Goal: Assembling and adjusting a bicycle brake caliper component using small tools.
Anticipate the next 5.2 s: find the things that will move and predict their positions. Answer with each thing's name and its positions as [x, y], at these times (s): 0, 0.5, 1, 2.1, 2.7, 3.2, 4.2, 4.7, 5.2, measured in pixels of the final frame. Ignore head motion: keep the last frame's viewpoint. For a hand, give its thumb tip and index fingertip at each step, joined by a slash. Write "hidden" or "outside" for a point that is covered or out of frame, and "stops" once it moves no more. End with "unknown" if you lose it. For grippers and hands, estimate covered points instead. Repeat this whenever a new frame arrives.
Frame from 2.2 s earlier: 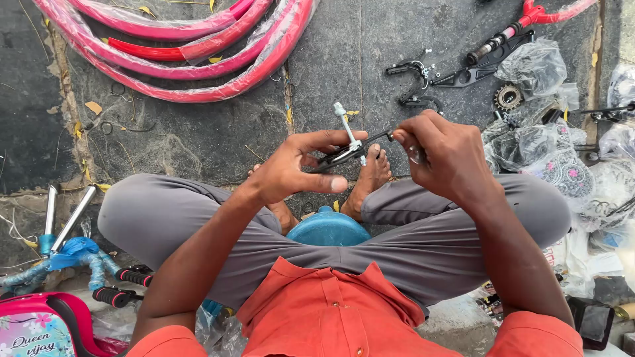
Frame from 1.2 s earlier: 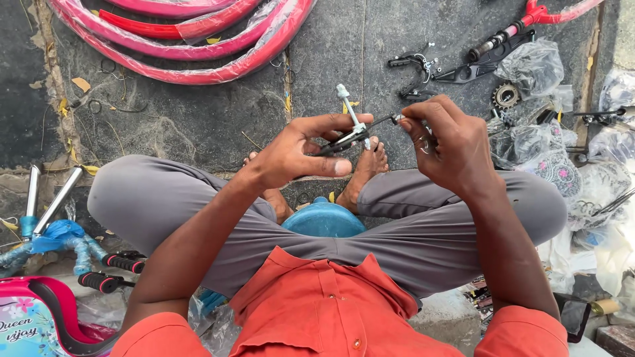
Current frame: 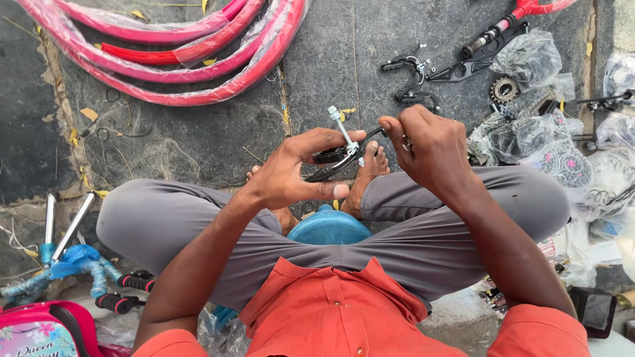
black bicycle brake caliper: [347, 156] [345, 153] [345, 148] [338, 143] [325, 136] [337, 149] [384, 167] [362, 195] [358, 204]
small silver open-ended wrench: [407, 144] [403, 149] [408, 143] [389, 129] [394, 141] [376, 125] [430, 149] [383, 185] [383, 193]
left hand: [343, 195]/[357, 141] [342, 193]/[356, 141] [341, 187]/[356, 132] [338, 177]/[348, 126] [319, 155]/[334, 118] [341, 178]/[350, 136] [377, 214]/[410, 141] [365, 220]/[373, 180] [360, 231]/[367, 189]
right hand: [384, 121]/[405, 133] [389, 132]/[398, 128] [387, 125]/[398, 117] [379, 117]/[387, 113] [395, 152]/[372, 133] [384, 132]/[370, 117] [438, 146]/[432, 140] [404, 180]/[392, 174] [395, 192]/[383, 188]

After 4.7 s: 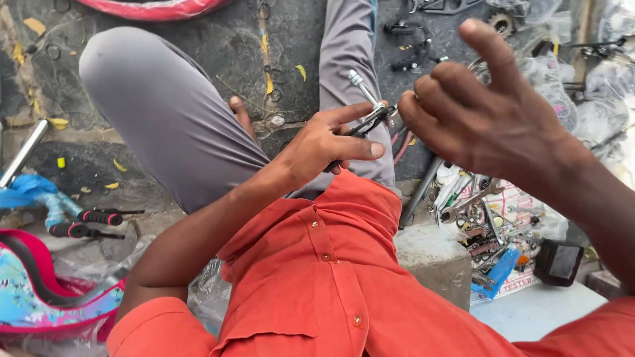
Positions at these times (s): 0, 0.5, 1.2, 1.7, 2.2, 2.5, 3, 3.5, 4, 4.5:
black bicycle brake caliper: [369, 123] [362, 134] [356, 140] [355, 149] [355, 145] [356, 151] [342, 129] [334, 122] [344, 135] [342, 140]
small silver open-ended wrench: [399, 110] [391, 122] [380, 128] [389, 130] [378, 132] [390, 140] [394, 200] [380, 154] [377, 135] [384, 125]
left hand: [374, 151]/[382, 106] [365, 163]/[372, 117] [360, 167]/[367, 127] [356, 175]/[363, 137] [357, 172]/[364, 130] [355, 188]/[371, 132] [341, 170]/[354, 137] [335, 162]/[344, 130] [348, 173]/[353, 128] [356, 169]/[344, 138]
right hand: [425, 103]/[412, 95] [405, 121]/[392, 116] [400, 122]/[390, 108] [397, 127]/[386, 127] [395, 122]/[386, 121] [395, 133]/[391, 133] [378, 163]/[381, 141] [366, 138]/[366, 118] [364, 135]/[360, 148] [394, 123]/[375, 117]

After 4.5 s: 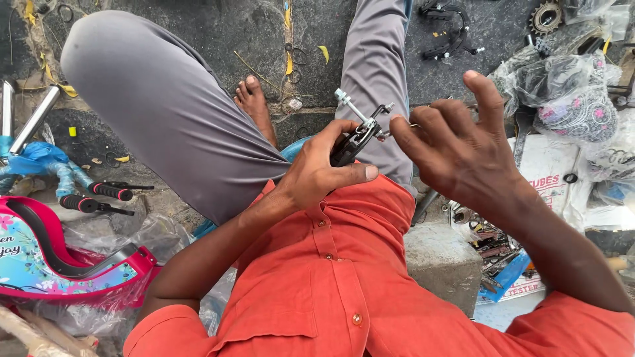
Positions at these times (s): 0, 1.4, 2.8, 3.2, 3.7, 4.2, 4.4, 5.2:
black bicycle brake caliper: [360, 138] [364, 137] [363, 141] [339, 143] [372, 163] [338, 135] [342, 117] [342, 160]
small silver open-ended wrench: [409, 127] [411, 136] [378, 153] [372, 150] [364, 147] [358, 144] [361, 142] [385, 144]
left hand: [373, 173]/[363, 134] [371, 193]/[362, 102] [367, 197]/[369, 100] [348, 206]/[347, 102] [340, 133]/[358, 112] [322, 107]/[357, 111] [341, 124]/[346, 101] [351, 182]/[355, 136]
right hand: [420, 126]/[400, 117] [389, 133]/[381, 135] [391, 146]/[373, 167] [406, 127]/[378, 138] [393, 142]/[385, 133] [364, 152]/[353, 148] [364, 147]/[357, 144] [396, 152]/[388, 149]

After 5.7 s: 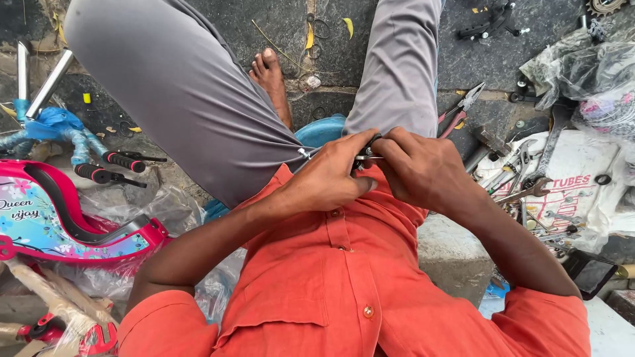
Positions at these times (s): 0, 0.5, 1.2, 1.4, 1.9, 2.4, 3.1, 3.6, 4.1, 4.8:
small silver open-ended wrench: [377, 158] [403, 133] [417, 123] [422, 120] [399, 159] [381, 190] [387, 161] [380, 191] [399, 158] [376, 143]
left hand: [370, 184]/[377, 128] [369, 175]/[374, 133] [370, 181]/[379, 154] [370, 183]/[375, 129] [354, 129]/[375, 151] [352, 126]/[374, 147] [353, 131]/[376, 149] [340, 121]/[367, 143] [339, 121]/[370, 135] [340, 118]/[373, 130]
right hand: [381, 163]/[379, 150] [406, 142]/[403, 134] [408, 143]/[392, 128] [417, 143]/[414, 111] [373, 166]/[385, 157] [382, 177]/[370, 185] [391, 167]/[391, 166] [408, 175]/[399, 158] [419, 158]/[413, 142] [373, 153]/[374, 137]

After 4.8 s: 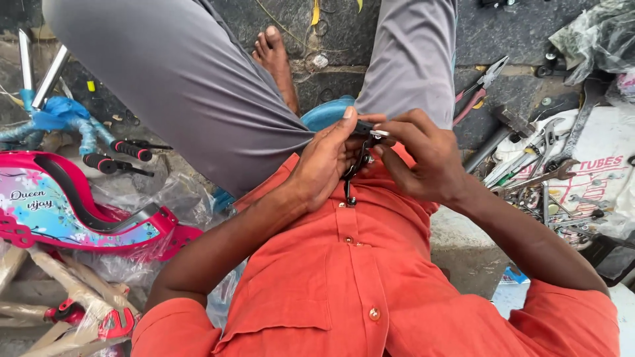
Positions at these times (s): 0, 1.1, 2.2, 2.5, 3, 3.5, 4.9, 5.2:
black bicycle brake caliper: [361, 154] [365, 155] [372, 158] [368, 155] [371, 158] [369, 153] [370, 138] [370, 160]
small silver open-ended wrench: [387, 136] [397, 141] [414, 144] [403, 138] [410, 150] [401, 140] [494, 87] [427, 131]
left hand: [347, 110]/[383, 120] [354, 115]/[388, 126] [363, 118]/[394, 130] [363, 114]/[392, 130] [367, 115]/[394, 133] [369, 110]/[391, 129] [354, 70]/[386, 99] [333, 93]/[339, 80]
right hand: [383, 146]/[384, 129] [422, 137]/[406, 138] [422, 146]/[425, 142] [409, 138]/[429, 135] [415, 144]/[421, 142] [393, 151]/[401, 153] [496, 95]/[482, 103] [416, 139]/[402, 143]

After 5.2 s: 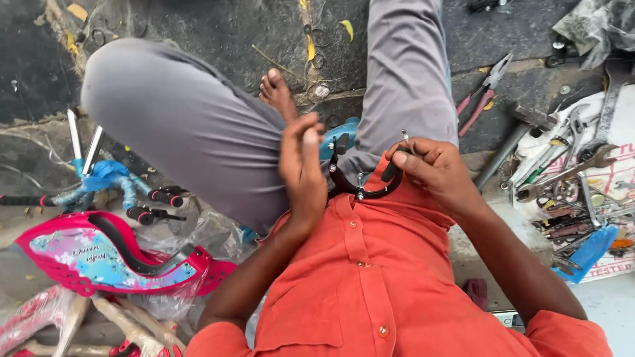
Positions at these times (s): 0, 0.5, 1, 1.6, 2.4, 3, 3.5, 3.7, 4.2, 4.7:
black bicycle brake caliper: [361, 182] [370, 171] [372, 177] [368, 186] [377, 184] [379, 180] [383, 167] [380, 164] [379, 169] [377, 168]
small silver open-ended wrench: [409, 145] [400, 174] [394, 182] [396, 178] [398, 172] [395, 159] [407, 168] [445, 267] [439, 136] [404, 162]
left hand: [308, 133]/[313, 118] [368, 142]/[389, 170] [376, 152]/[383, 175] [330, 143]/[363, 178] [363, 137]/[394, 154] [369, 147]/[384, 138] [363, 142]/[382, 147] [364, 140]/[386, 146] [368, 132]/[397, 145] [367, 133]/[393, 146]
right hand: [399, 156]/[389, 160] [411, 182]/[402, 179] [395, 191]/[393, 194] [369, 163]/[358, 147] [395, 178]/[399, 165] [396, 166]/[397, 159] [421, 178]/[419, 166] [443, 243]/[442, 237] [423, 152]/[420, 148] [389, 164]/[395, 152]

